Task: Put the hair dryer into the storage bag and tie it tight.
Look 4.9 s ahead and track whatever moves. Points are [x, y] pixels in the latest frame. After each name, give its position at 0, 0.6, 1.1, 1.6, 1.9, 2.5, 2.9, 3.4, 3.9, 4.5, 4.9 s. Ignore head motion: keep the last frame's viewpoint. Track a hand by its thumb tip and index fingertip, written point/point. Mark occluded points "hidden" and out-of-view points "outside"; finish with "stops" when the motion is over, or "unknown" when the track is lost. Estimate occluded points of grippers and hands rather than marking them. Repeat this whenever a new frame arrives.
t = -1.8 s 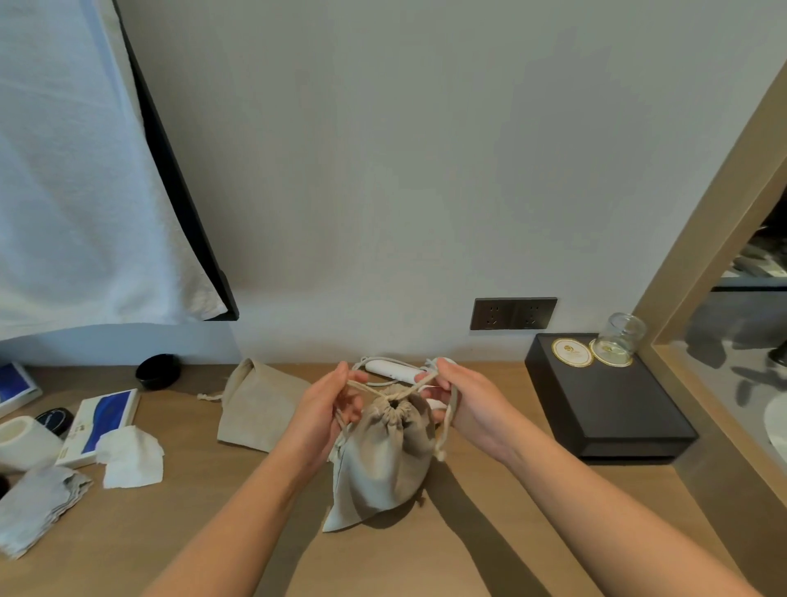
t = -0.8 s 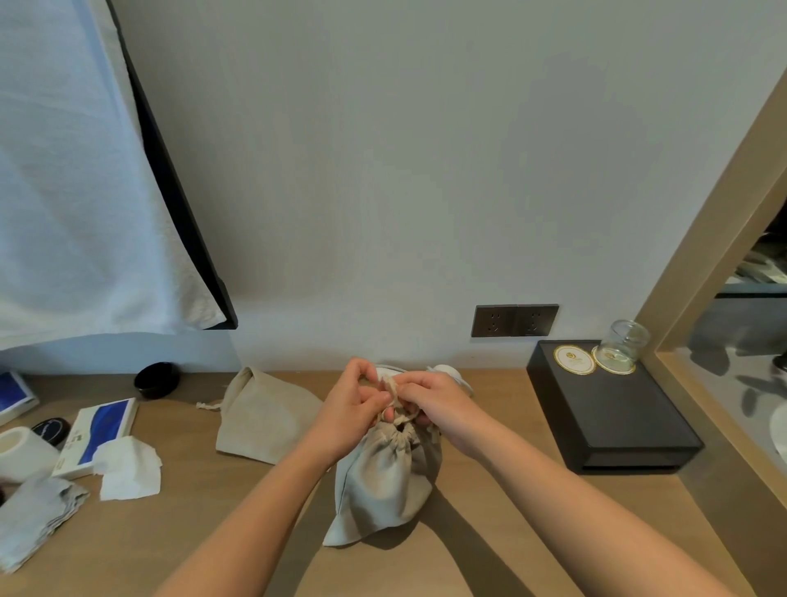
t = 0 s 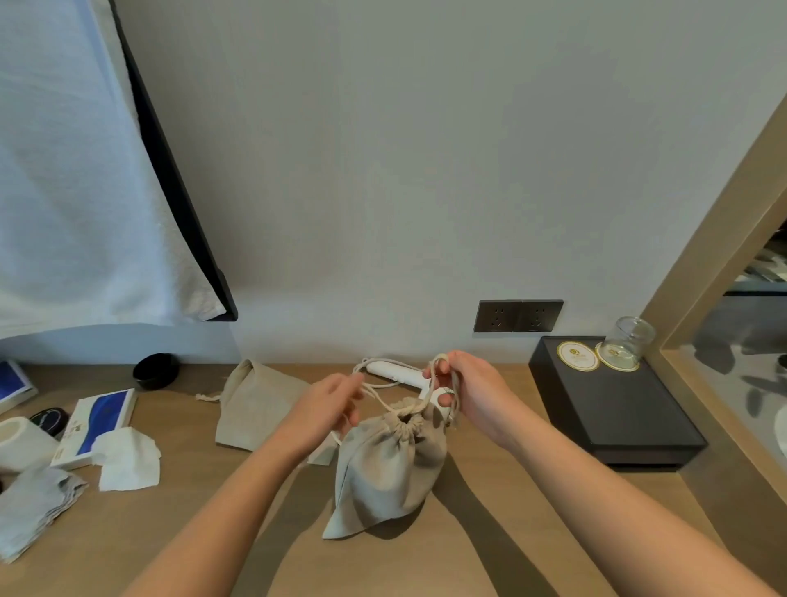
left hand: [364, 375]/[366, 395] [393, 379]/[368, 406] [385, 369]/[369, 396] [366, 385]/[345, 411] [339, 378]/[354, 395] [375, 396]/[382, 393] [377, 391]/[383, 387] [366, 385]/[374, 383] [414, 398]/[400, 406] [391, 375]/[387, 385] [384, 369]/[356, 398]
right hand: [447, 364]/[442, 374] [411, 416]/[416, 406] [406, 411]/[417, 419] [424, 394]/[444, 414] [439, 370]/[441, 389] [416, 369]/[409, 384] [417, 375]/[412, 376] [412, 373]/[404, 386] [413, 380]/[407, 389] [399, 393]/[394, 398] [435, 364]/[445, 401]

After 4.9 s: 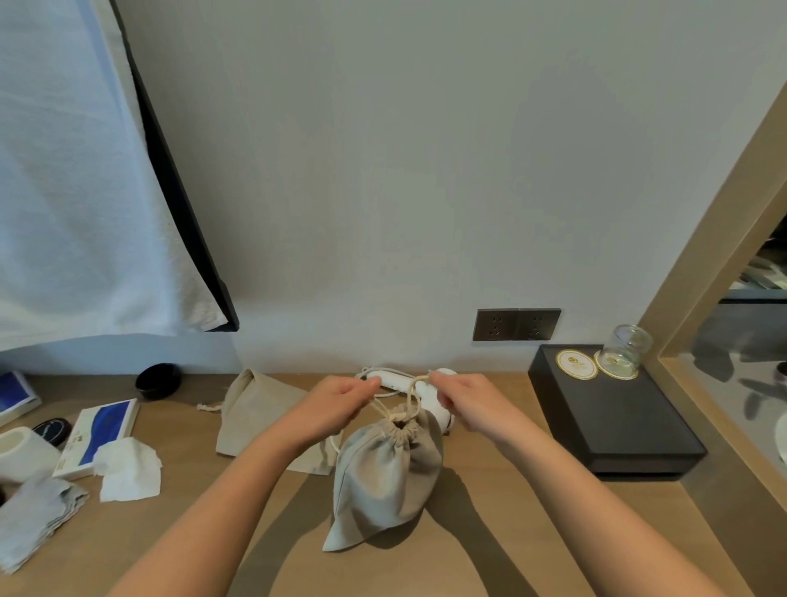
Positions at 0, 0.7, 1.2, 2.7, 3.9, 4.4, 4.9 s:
beige drawstring storage bag: [385, 478] [388, 483] [387, 478] [375, 464] [386, 478] stops
left hand: [382, 377]/[354, 406] [383, 402]/[371, 419] [389, 404]/[367, 416] [336, 393]/[330, 412] [363, 422]/[363, 443] [388, 390]/[400, 372] [420, 387]/[413, 401]
right hand: [432, 372]/[441, 408] [401, 386]/[400, 380] [407, 382]/[402, 385] [401, 374]/[405, 392] [432, 407]/[431, 415] [441, 426]/[431, 429] [430, 424]/[424, 425]

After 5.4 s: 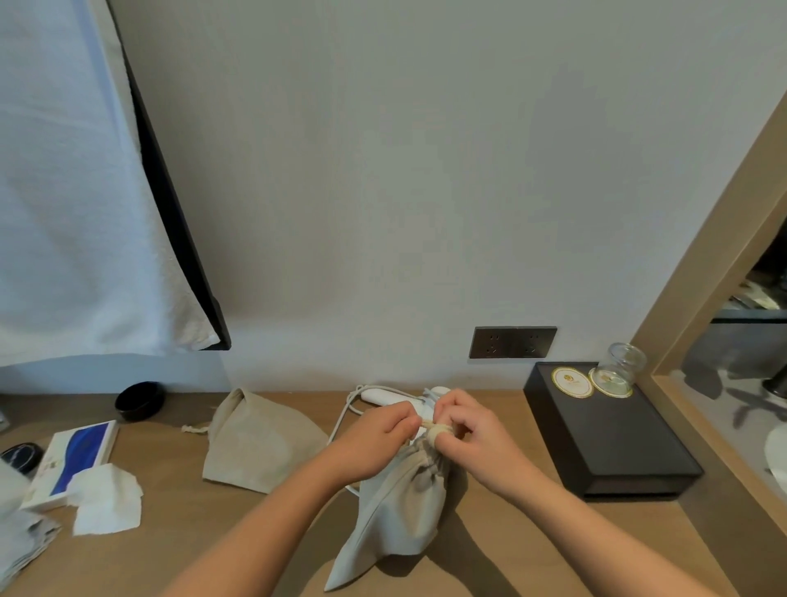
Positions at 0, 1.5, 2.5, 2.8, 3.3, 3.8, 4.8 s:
left hand: [418, 416]/[408, 437] [415, 409]/[418, 423] [401, 388]/[397, 413] [394, 398]/[402, 397] [416, 424]/[413, 421] [405, 422]/[408, 424] [395, 414]/[394, 417]
right hand: [431, 437]/[443, 448] [441, 420]/[420, 421] [420, 420]/[410, 411] [417, 420]/[413, 413] [419, 410]/[414, 406] [415, 417]/[412, 411] [418, 426]/[417, 411]

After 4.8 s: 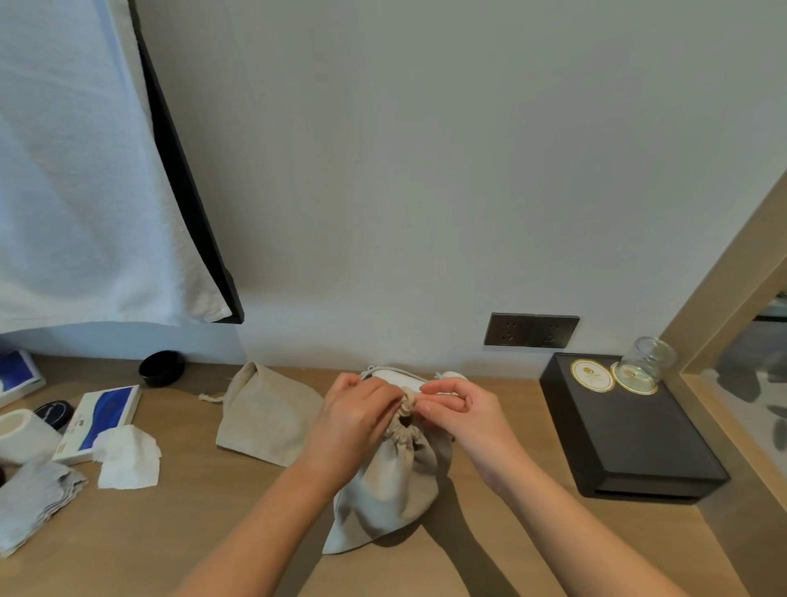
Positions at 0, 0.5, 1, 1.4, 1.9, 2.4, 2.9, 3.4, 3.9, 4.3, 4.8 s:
beige drawstring storage bag: [389, 482] [387, 476] [387, 481] [388, 480] [385, 481] [382, 484] [385, 487] [397, 487] [435, 560] outside outside
left hand: [399, 397]/[398, 400] [381, 402]/[384, 397] [376, 417]/[379, 412] [376, 412]/[378, 410] [374, 405]/[371, 400] [357, 382]/[359, 383] [369, 392]/[373, 389] [391, 437]/[392, 444] [449, 472]/[454, 487] [559, 563]/outside outside
right hand: [422, 411]/[422, 395] [395, 444]/[414, 430] [404, 407]/[398, 406] [412, 409]/[412, 416] [383, 437]/[389, 421] [382, 442]/[378, 429] [389, 449]/[389, 437] [417, 444]/[416, 417] [476, 512]/[486, 479] outside/[586, 570] outside

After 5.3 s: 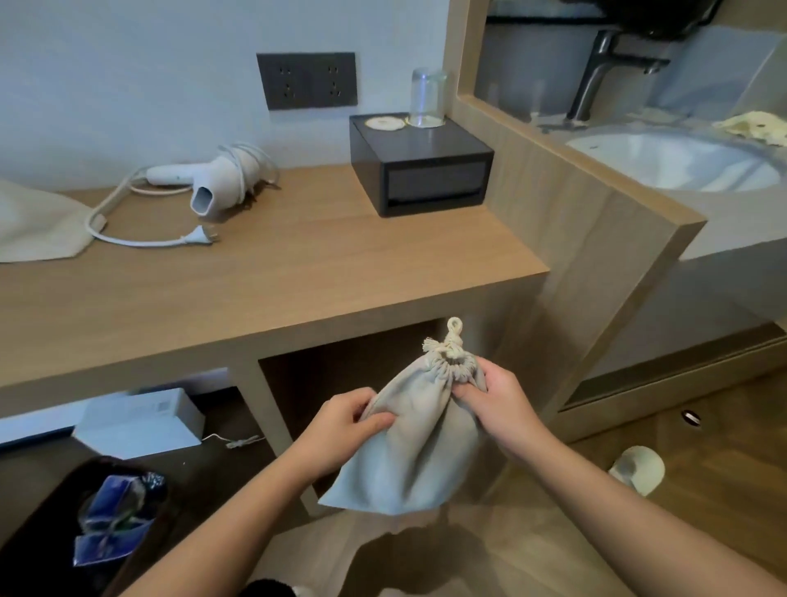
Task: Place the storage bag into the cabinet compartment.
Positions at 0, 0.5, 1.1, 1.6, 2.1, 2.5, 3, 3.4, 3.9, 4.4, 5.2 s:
beige drawstring storage bag: [409, 437] [411, 432] [410, 423] [410, 416] [411, 395] [415, 390] [414, 387] [409, 369] [404, 362] [404, 350] [403, 353]
left hand: [397, 417]/[380, 428] [355, 433]/[374, 455] [368, 408]/[369, 399] [384, 387]/[395, 396] [398, 411]/[389, 368] [400, 423]/[400, 377] [428, 420]/[422, 378] [419, 394]/[410, 358] [422, 400]/[408, 367] [413, 392]/[407, 365] [416, 403]/[408, 377]
right hand: [448, 384]/[439, 359] [438, 387]/[433, 377] [443, 407]/[434, 397] [443, 423]/[436, 426] [441, 436]/[432, 421] [445, 443]/[430, 412] [448, 423]/[439, 397] [439, 402]/[433, 378] [432, 404]/[428, 376] [430, 392]/[427, 368] [430, 406]/[426, 373]

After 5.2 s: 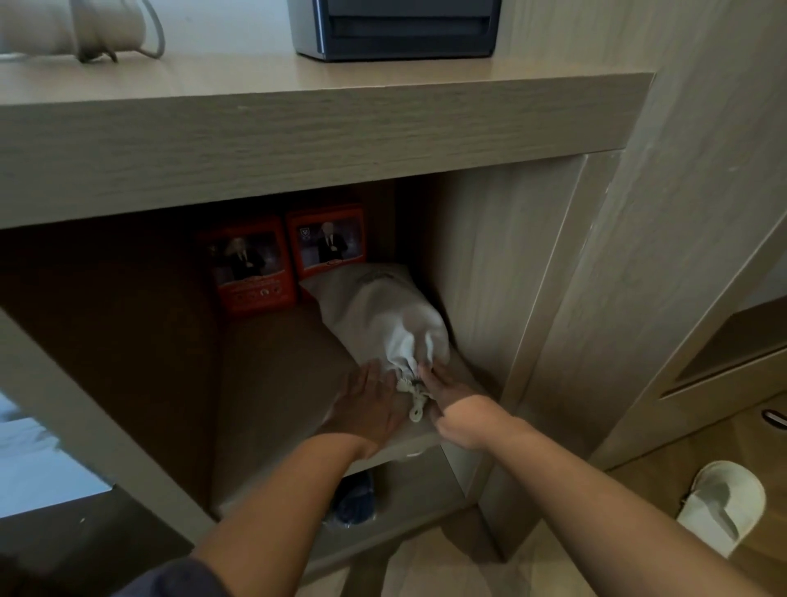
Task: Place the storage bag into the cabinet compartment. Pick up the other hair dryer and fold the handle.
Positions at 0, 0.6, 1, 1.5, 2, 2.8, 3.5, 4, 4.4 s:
beige drawstring storage bag: [380, 320] [358, 279] [358, 279] hidden hidden hidden hidden hidden hidden
white hair dryer with cord: [68, 27] [68, 27] [68, 27] [68, 27] [68, 27] outside outside outside outside
left hand: [405, 403]/[393, 364] [350, 421]/[321, 351] [194, 375]/[190, 302] unknown
right hand: [427, 406]/[419, 357] [400, 398]/[401, 331] [224, 224]/[287, 184] outside outside outside outside outside outside

